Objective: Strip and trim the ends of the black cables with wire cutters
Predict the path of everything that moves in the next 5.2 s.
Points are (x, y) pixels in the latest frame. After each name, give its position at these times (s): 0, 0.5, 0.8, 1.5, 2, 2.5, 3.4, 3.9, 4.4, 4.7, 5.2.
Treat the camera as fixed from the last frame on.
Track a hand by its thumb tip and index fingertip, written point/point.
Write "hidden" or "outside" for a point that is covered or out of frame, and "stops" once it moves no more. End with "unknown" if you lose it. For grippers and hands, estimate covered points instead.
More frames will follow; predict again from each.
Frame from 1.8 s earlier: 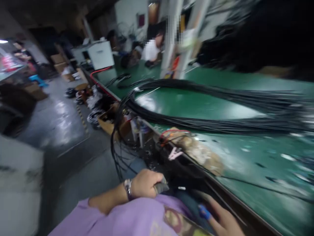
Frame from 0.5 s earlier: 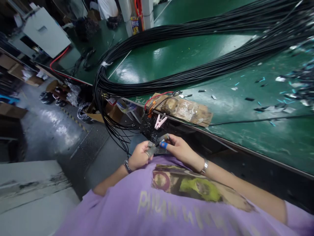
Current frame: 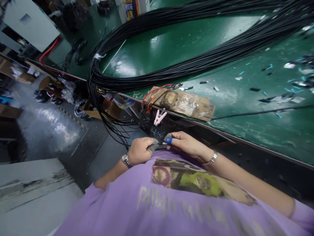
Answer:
single black cable: (162, 144) (164, 147) (161, 143) (145, 134) (152, 140) (157, 141) (160, 141) (160, 140) (161, 143) (161, 147) (161, 147)
left hand: (156, 146)/(158, 147) (157, 148)/(158, 150) (158, 147)/(158, 147) (143, 132)/(143, 141) (152, 140)/(148, 142) (157, 144)/(154, 145) (155, 146)/(155, 147) (158, 144)/(156, 147) (164, 144)/(157, 149) (161, 149)/(158, 152) (167, 155)/(158, 155)
right hand: (162, 140)/(167, 147) (164, 145)/(170, 148) (161, 143)/(165, 148) (161, 146)/(162, 147) (152, 141)/(155, 138) (156, 142)/(160, 141) (162, 144)/(165, 142) (162, 143)/(165, 143) (162, 146)/(163, 140) (161, 148)/(163, 148) (164, 147)/(166, 146)

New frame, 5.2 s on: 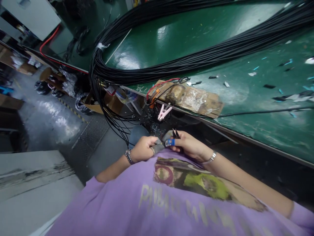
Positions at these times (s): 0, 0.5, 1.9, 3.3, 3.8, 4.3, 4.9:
single black cable: (162, 143) (165, 144) (164, 147) (162, 137) (158, 142) (158, 153) (151, 125)
small wire cutters: (176, 135) hidden hidden hidden hidden hidden (171, 124)
left hand: (169, 151)/(159, 151) (163, 148)/(157, 151) (167, 153)/(157, 154) (164, 135)/(158, 142) (156, 140)/(155, 144) (158, 155)/(152, 156) (152, 129)/(150, 130)
right hand: (166, 143)/(168, 142) (167, 142)/(169, 135) (163, 148)/(167, 142) (172, 139)/(168, 142) (160, 145)/(154, 134) (161, 154)/(164, 155) (167, 110)/(162, 122)

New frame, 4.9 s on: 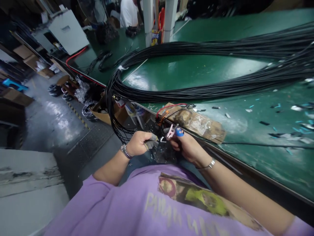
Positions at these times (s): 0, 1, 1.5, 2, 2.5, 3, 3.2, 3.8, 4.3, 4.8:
single black cable: (160, 140) (164, 136) (162, 150) (161, 146) (163, 136) (163, 141) (160, 148) (163, 154) (163, 153) (164, 151)
small wire cutters: (179, 143) (177, 139) (178, 156) (183, 145) (176, 139) (178, 142) (179, 149) (180, 154) (179, 153) (179, 150)
left hand: (161, 145)/(157, 145) (166, 141)/(161, 142) (160, 152)/(157, 152) (158, 149)/(158, 149) (163, 140)/(161, 139) (165, 146)/(159, 146) (160, 149)/(156, 154) (159, 157)/(160, 157) stops
right hand: (177, 129)/(170, 139) (177, 124)/(171, 133) (170, 144)/(168, 154) (176, 131)/(174, 140) (178, 124)/(169, 136) (178, 128)/(170, 139) (169, 144)/(168, 150) (167, 152)/(171, 157) (166, 150)/(172, 157) (167, 147)/(172, 155)

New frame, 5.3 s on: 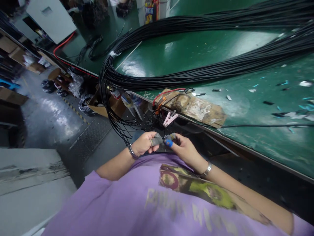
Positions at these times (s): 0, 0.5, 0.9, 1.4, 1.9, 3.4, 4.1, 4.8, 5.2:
single black cable: (163, 140) (158, 136) (161, 137) (162, 138) (163, 139) (162, 145) (162, 141) (161, 145) (160, 144)
left hand: (166, 141)/(158, 144) (162, 137)/(155, 140) (162, 141)/(158, 142) (156, 140)/(157, 139) (164, 140)/(155, 144) (163, 147)/(157, 149) (160, 144)/(156, 147) stops
right hand: (164, 139)/(169, 143) (169, 141)/(165, 141) (166, 142)/(164, 146) (164, 141)/(169, 150) (165, 142)/(169, 151) (160, 141)/(166, 145) (165, 139)/(165, 137) (161, 145)/(161, 139) (161, 144)/(161, 137)

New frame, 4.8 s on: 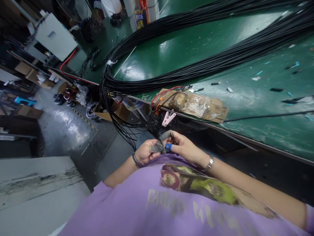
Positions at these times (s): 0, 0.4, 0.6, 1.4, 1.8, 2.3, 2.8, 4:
right hand: (163, 146)/(163, 140) (163, 145)/(163, 138) (163, 146)/(162, 139) (164, 143)/(171, 145) (170, 144)/(171, 145) (169, 138)/(172, 142) (161, 141)/(167, 143) (165, 142)/(166, 142)

